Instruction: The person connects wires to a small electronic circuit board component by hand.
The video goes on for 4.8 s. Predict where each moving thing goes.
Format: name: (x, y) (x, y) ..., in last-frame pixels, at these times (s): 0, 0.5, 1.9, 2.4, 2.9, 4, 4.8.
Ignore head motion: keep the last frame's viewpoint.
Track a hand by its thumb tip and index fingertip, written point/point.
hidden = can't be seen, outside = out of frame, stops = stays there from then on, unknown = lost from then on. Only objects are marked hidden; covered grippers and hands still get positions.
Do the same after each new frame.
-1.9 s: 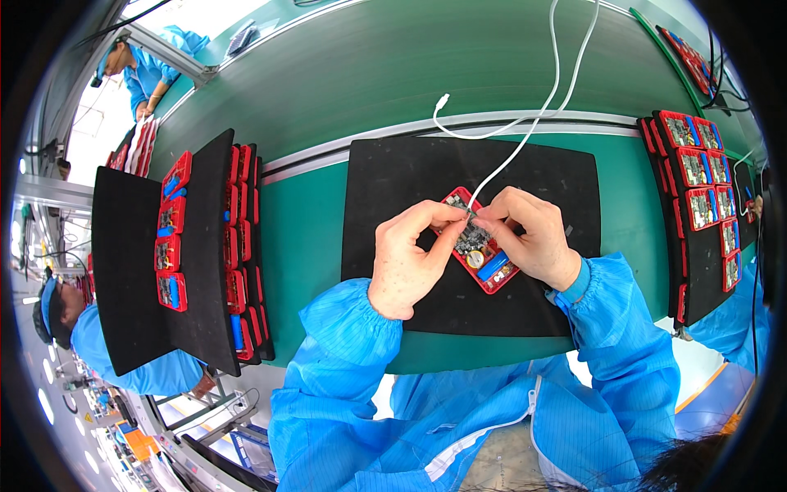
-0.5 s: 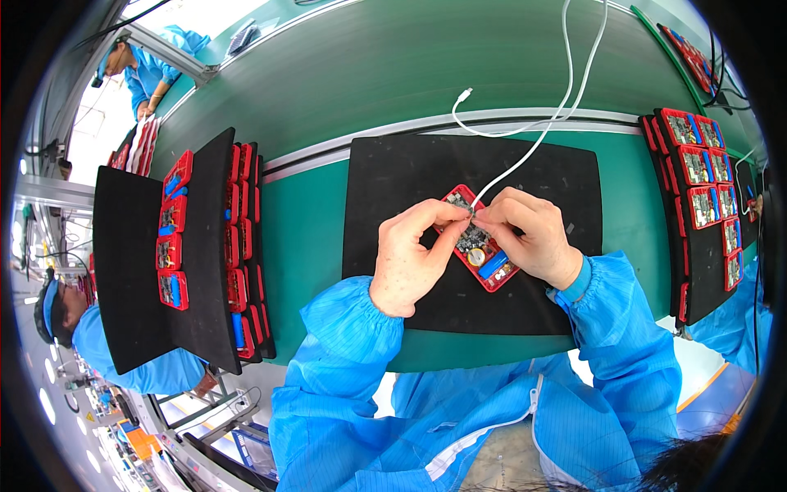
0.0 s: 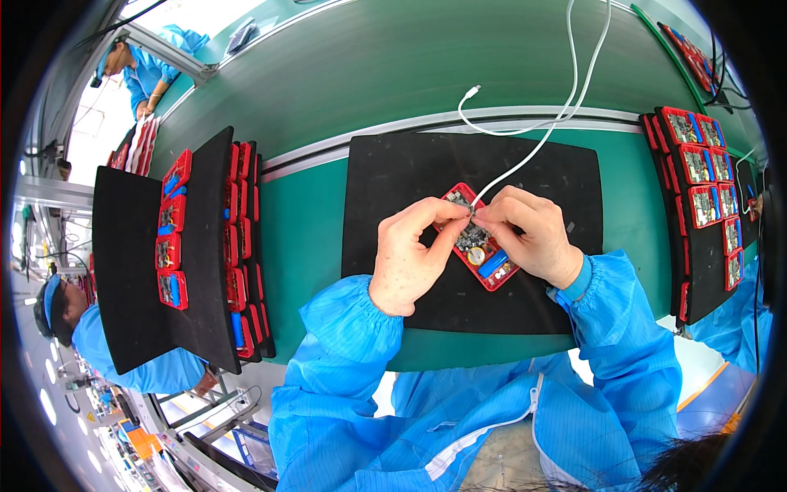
white cable with small pin connector: (561, 114) (565, 115) (570, 120) (576, 117) (588, 101) (565, 78) (553, 77)
white USB cable: (573, 113) (573, 113) (573, 113) (573, 113) (573, 113) (503, 55) (562, 93)
right hand: (483, 224)/(484, 218) (484, 224)/(484, 219) (486, 227)/(476, 220) stops

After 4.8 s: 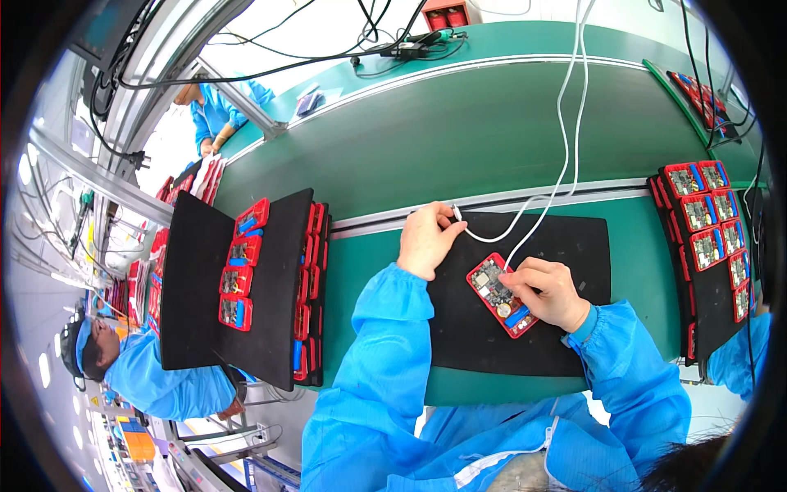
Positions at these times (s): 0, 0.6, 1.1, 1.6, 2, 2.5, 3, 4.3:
white cable with small pin connector: (566, 160) (567, 175) (561, 179) (556, 185) (563, 175) (561, 178) (561, 178) (547, 201)
white USB cable: (574, 172) (568, 215) (549, 210) (546, 209) (571, 191) (549, 199) (540, 195) (541, 202)
left hand: (461, 223)/(450, 216) (441, 230)/(446, 222) (468, 257)/(479, 250) (465, 260)/(481, 252) (468, 257)/(482, 256) (475, 250)/(486, 249) (471, 272)/(475, 251) (490, 280)/(496, 264)

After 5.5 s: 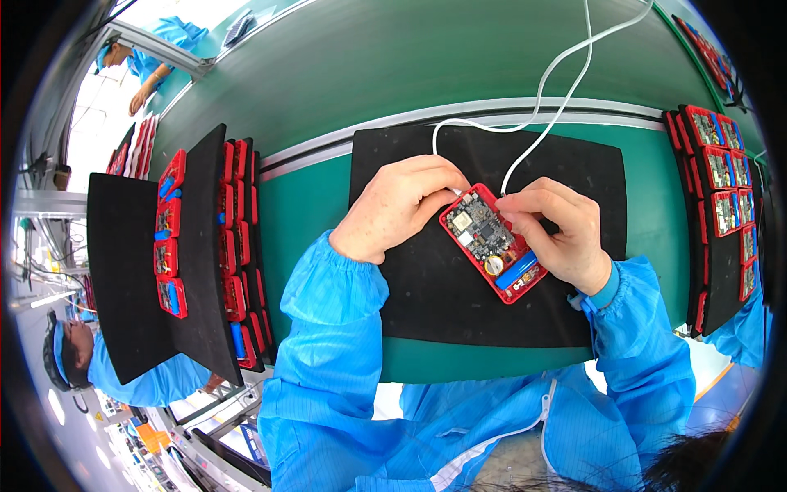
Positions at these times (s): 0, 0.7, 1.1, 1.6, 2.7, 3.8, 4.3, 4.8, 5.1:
white cable with small pin connector: (564, 103) (557, 115) (550, 120) (546, 125) (539, 132) (538, 134) (538, 135) (538, 137) (538, 121)
white USB cable: (536, 108) (530, 132) stops
left hand: (451, 198)/(462, 184) (482, 225)/(502, 194) (477, 228)/(486, 205) (473, 227)/(477, 212) (472, 226)/(476, 214) (472, 236)/(476, 226) stops
right hand: (509, 213)/(504, 204) (503, 225)/(497, 216) (501, 226)/(506, 214) (500, 226)/(508, 223) (500, 226)/(511, 223) (499, 232)/(498, 225) stops

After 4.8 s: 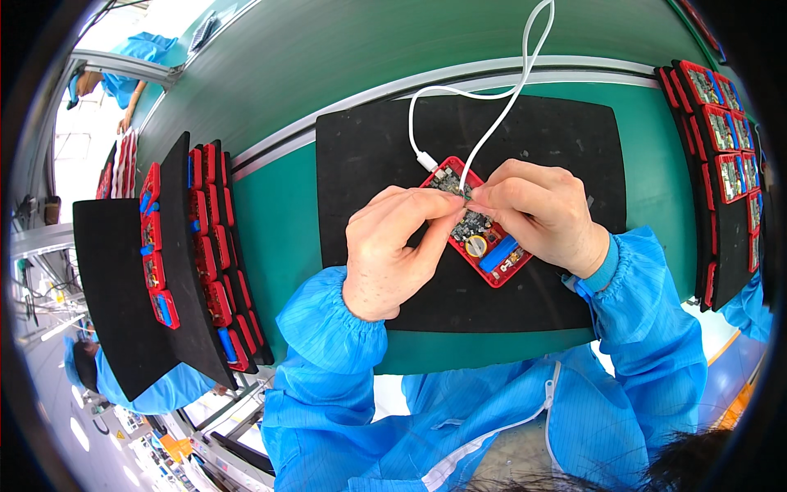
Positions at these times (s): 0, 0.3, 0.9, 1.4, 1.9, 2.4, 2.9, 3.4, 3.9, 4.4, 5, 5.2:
white cable with small pin connector: (514, 98) (512, 81) (551, 42) (554, 16) (558, 14) (579, 22) (567, 8) (565, 23) outside outside outside outside
white USB cable: (504, 96) (504, 96) (504, 96) (504, 96) (527, 40) (541, 51) (531, 46) (528, 55) (513, 40) (516, 33) stops
left hand: (452, 213)/(454, 204) (448, 213)/(452, 205) (480, 190)/(475, 176) (478, 184)/(469, 166) (426, 158)/(413, 120) (431, 165)/(422, 135) (434, 182)/(432, 142) (433, 182)/(433, 153) (428, 174)/(429, 155) (434, 164)/(433, 146) (431, 156)/(440, 144) (437, 165)/(443, 156)
right hand: (482, 208)/(477, 199) (479, 207)/(475, 197) (504, 180)/(513, 180) (502, 170)/(500, 169) (500, 170)/(497, 173) (508, 184)/(506, 187) (494, 197)/(482, 191) (487, 205)/(476, 201) (482, 202)/(468, 198) (481, 190)/(473, 187) (479, 172)/(476, 168) (481, 164)/(481, 159)

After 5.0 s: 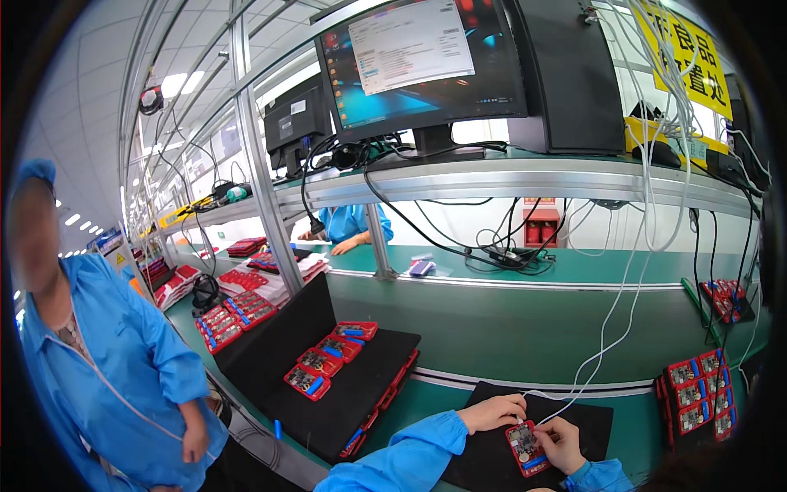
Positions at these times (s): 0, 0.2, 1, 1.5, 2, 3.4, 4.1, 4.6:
white cable with small pin connector: (603, 332) (601, 336) (602, 343) (597, 357) (583, 378) (603, 345) (609, 319) (613, 321)
white USB cable: (583, 365) (581, 368) (595, 382) (614, 351) stops
left hand: (517, 422)/(524, 418) (517, 428)/(522, 425) (517, 423)/(524, 420) (524, 433)/(526, 426) (525, 443)/(529, 435) (519, 452)/(521, 438) (512, 427)/(518, 416) (522, 429)/(524, 421)
right hand: (536, 435)/(535, 433) (538, 433)/(539, 430) (541, 433)/(541, 430) (535, 434)/(537, 425) (537, 448)/(537, 440) (537, 442)/(540, 423) (658, 153)/(654, 135) (649, 166)/(650, 149)

